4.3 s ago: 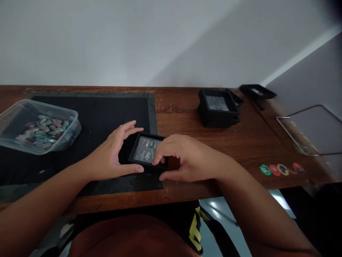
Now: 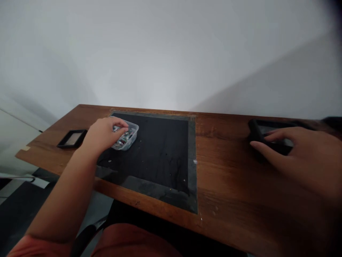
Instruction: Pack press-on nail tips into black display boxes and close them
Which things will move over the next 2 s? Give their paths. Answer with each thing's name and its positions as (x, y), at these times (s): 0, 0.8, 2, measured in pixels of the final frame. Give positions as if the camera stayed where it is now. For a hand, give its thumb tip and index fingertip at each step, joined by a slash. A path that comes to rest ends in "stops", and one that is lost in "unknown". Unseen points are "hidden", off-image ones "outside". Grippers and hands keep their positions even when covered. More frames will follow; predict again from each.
empty black display box: (274, 136) (206, 136) (188, 153)
left hand: (126, 128)/(126, 128) (178, 144)/(175, 146) (193, 175)/(192, 135)
right hand: (251, 142)/(265, 139) (221, 156)/(224, 154) (195, 194)/(205, 125)

